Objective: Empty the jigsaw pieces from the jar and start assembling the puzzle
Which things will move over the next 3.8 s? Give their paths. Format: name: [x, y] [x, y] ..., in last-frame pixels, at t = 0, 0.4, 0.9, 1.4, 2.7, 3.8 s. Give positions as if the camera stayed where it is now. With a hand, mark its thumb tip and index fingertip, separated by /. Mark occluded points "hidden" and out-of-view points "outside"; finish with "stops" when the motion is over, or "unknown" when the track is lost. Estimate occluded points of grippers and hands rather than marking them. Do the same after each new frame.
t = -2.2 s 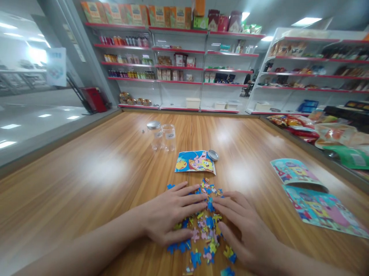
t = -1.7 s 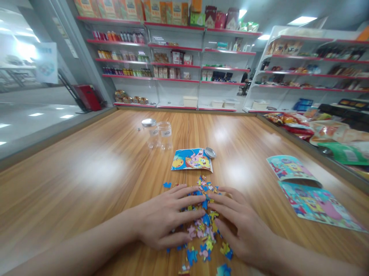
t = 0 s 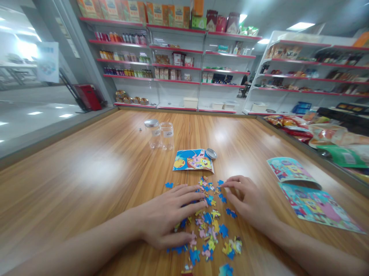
left hand: [191, 242]/[210, 207] [190, 234]/[207, 204] [190, 230]/[204, 204] [191, 230]/[207, 206] [190, 248]/[208, 221] [190, 243]/[204, 222]
right hand: [229, 191]/[224, 188] [223, 220]/[210, 209] [224, 222]/[210, 207] [224, 219]/[212, 207] [224, 229]/[210, 218] [224, 231]/[209, 222]

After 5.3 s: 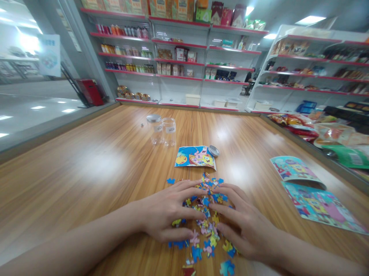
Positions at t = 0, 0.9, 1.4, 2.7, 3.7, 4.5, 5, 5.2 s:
left hand: [193, 239]/[205, 220] [194, 229]/[208, 202] [194, 222]/[207, 198] [194, 237]/[212, 211] [193, 246]/[212, 218] stops
right hand: [222, 225]/[210, 207] [220, 230]/[208, 203] [220, 224]/[212, 191] [225, 214]/[214, 206] [224, 208]/[220, 207] [222, 212]/[218, 207] [223, 212]/[221, 208] [223, 212]/[222, 208]

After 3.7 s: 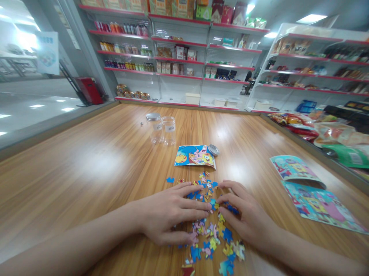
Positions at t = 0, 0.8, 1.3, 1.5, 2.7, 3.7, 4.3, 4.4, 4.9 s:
left hand: [193, 245]/[211, 217] [193, 244]/[213, 217] [194, 244]/[212, 217] [194, 244]/[212, 216] [195, 246]/[216, 216] [195, 228]/[212, 200] [196, 231]/[212, 202] stops
right hand: [224, 207]/[219, 206] [222, 211]/[218, 206] [223, 211]/[220, 207] [223, 211]/[221, 207] [224, 212]/[223, 209] [225, 195]/[223, 199] [229, 199]/[222, 198] [229, 199]/[222, 198] [225, 201]/[221, 201]

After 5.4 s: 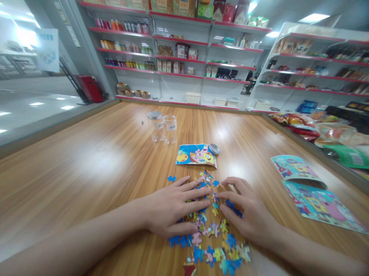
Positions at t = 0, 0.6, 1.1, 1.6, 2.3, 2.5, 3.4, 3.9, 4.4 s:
pile of colorful jigsaw pieces: [207, 222] [204, 221] [206, 220] [204, 218] [203, 213] [203, 213] [201, 211] stops
left hand: [197, 234]/[215, 204] [189, 196]/[202, 186] [194, 237]/[210, 191] [197, 235]/[209, 188] [193, 246]/[205, 179] [195, 244]/[206, 180] [198, 225]/[206, 180] [195, 209]/[205, 181] [186, 204]/[197, 199]
right hand: [225, 205]/[217, 197] [220, 218]/[212, 187] [224, 273]/[213, 194] [217, 250]/[211, 195] [218, 237]/[211, 193] [219, 228]/[210, 195] [224, 241]/[207, 225] [226, 248]/[207, 232] [224, 227]/[210, 214]

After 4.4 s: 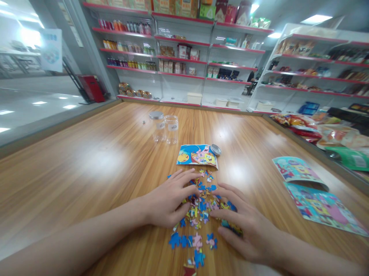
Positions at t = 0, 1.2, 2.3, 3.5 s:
pile of colorful jigsaw pieces: [201, 211] [200, 211] [203, 205] [209, 202]
left hand: [187, 204]/[198, 199] [191, 205]/[198, 201] [195, 205]/[197, 201] [200, 235]/[206, 220]
right hand: [225, 228]/[211, 214] [226, 274]/[204, 246] outside/[203, 238] [232, 249]/[219, 247]

